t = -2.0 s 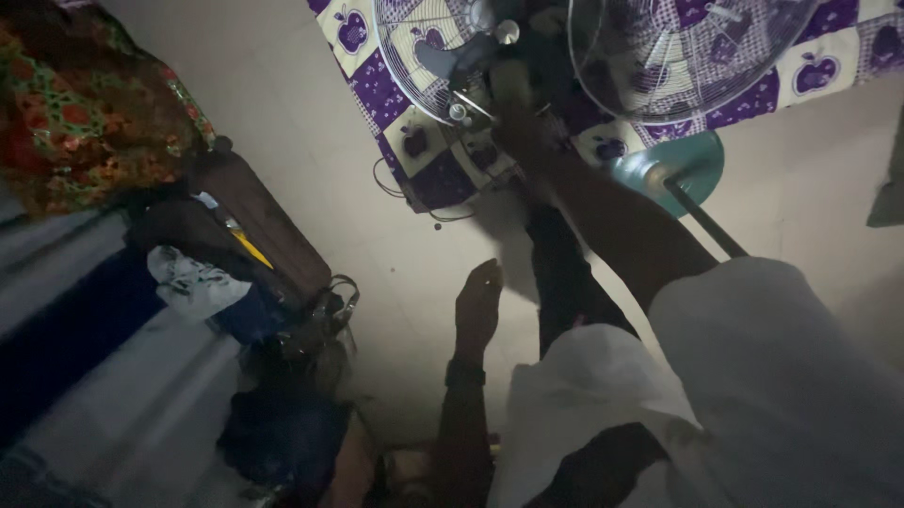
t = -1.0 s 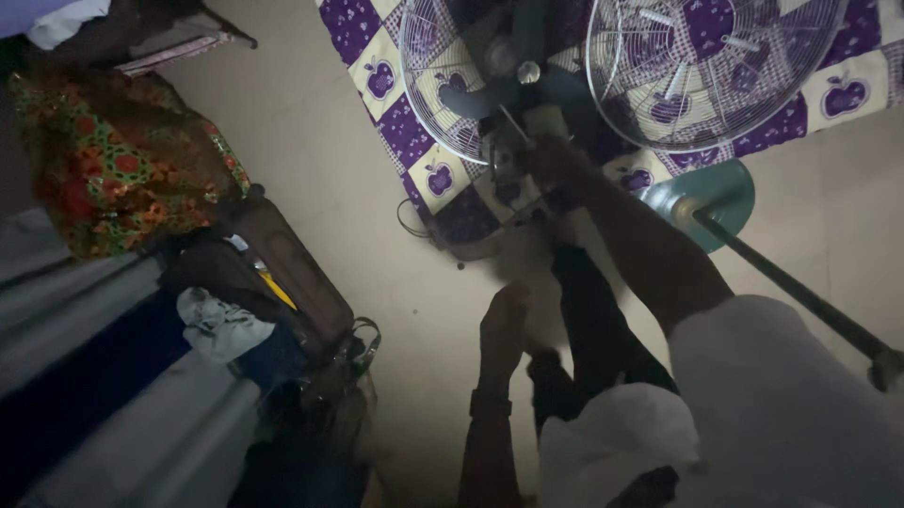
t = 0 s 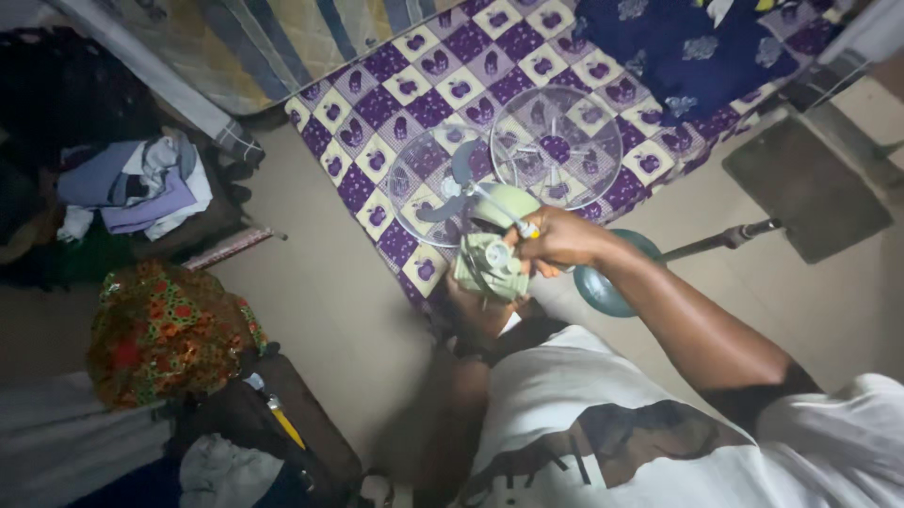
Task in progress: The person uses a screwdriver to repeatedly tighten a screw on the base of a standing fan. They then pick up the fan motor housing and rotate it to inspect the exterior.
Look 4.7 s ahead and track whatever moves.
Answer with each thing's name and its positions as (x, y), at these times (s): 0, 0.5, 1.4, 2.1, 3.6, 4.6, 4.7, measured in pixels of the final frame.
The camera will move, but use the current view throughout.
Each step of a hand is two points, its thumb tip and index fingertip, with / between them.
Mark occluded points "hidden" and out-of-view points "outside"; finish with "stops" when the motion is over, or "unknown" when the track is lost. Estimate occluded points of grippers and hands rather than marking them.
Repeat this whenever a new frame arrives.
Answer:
pale green fan motor housing: (496, 247) (472, 218) (560, 152) (589, 150) (684, 218) (589, 204) (569, 206)
screwdriver: (514, 222) (582, 227) (654, 168) (610, 283) hidden hidden hidden
left hand: (480, 271)/(491, 253) (421, 263)/(450, 230) (587, 264)/(488, 169) (555, 221)/(570, 162) (608, 242)/(613, 219) (603, 272)/(551, 199) (587, 262)/(541, 193)
right hand: (524, 257)/(507, 251) (561, 262)/(545, 235) (652, 204)/(567, 181) (638, 191)/(589, 180) (647, 224)/(617, 216) (595, 200)/(565, 193) (588, 193)/(553, 192)

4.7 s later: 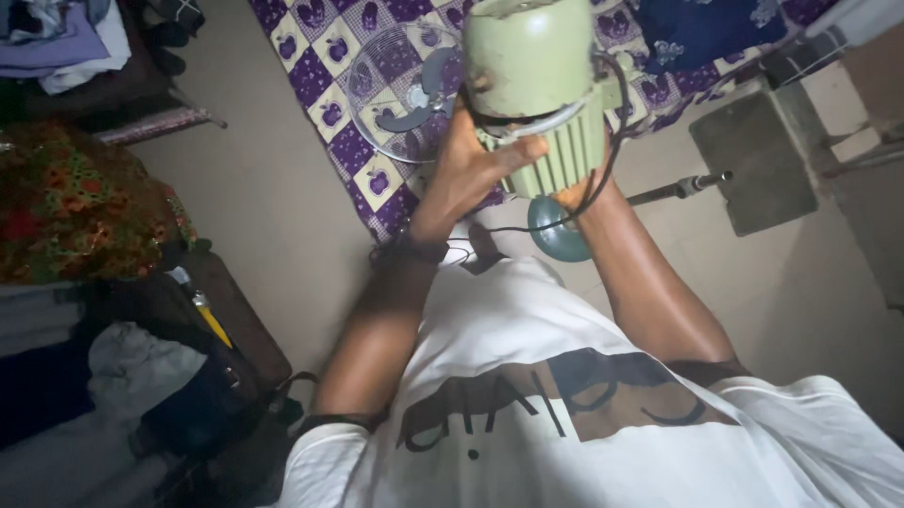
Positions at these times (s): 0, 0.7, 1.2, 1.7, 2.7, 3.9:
pale green fan motor housing: (537, 96) (421, 123) (402, 188) (409, 205) (404, 265) (607, 203)
screwdriver: hidden (499, 104) (500, 185) (464, 175) (505, 222) (737, 222)
left hand: (543, 145)/(510, 69) (373, 143)/(418, 107) (349, 199)/(383, 177) (372, 219)/(390, 205) (358, 286)/(387, 259) (540, 235)/(598, 170)
right hand: (559, 87)/(524, 80) (495, 102)/(480, 113) (485, 176)/(485, 180) (453, 182)/(452, 186) (485, 231)/(488, 231) (701, 252)/(722, 180)

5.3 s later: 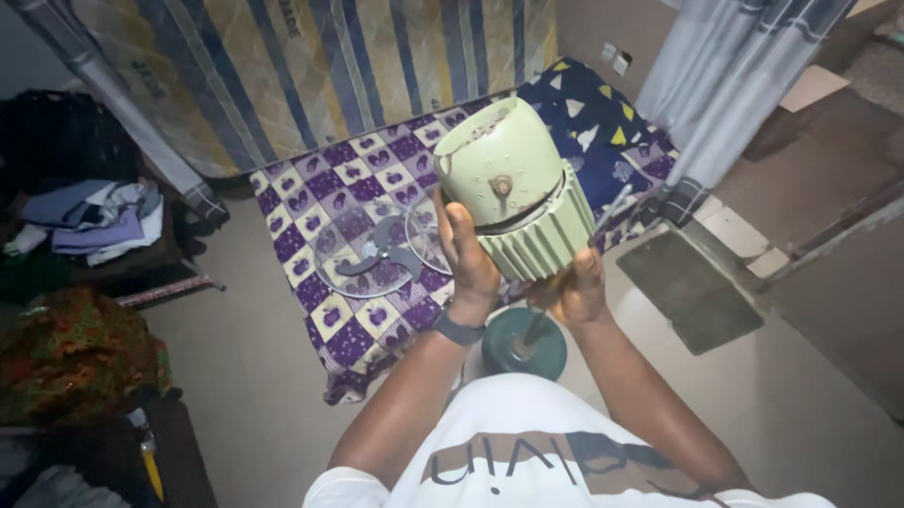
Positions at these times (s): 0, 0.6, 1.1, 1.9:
pale green fan motor housing: (514, 190) (541, 195) (592, 197) (569, 218)
screwdriver: (602, 226) (631, 235) (659, 216) (643, 233)
left hand: (448, 213)/(463, 168) (503, 220)/(485, 178) (534, 242)/(530, 222) (581, 226)/(550, 136)
right hand: (589, 251)/(540, 221) (581, 289)/(582, 205) (663, 254)/(588, 217) (636, 267)/(579, 211)

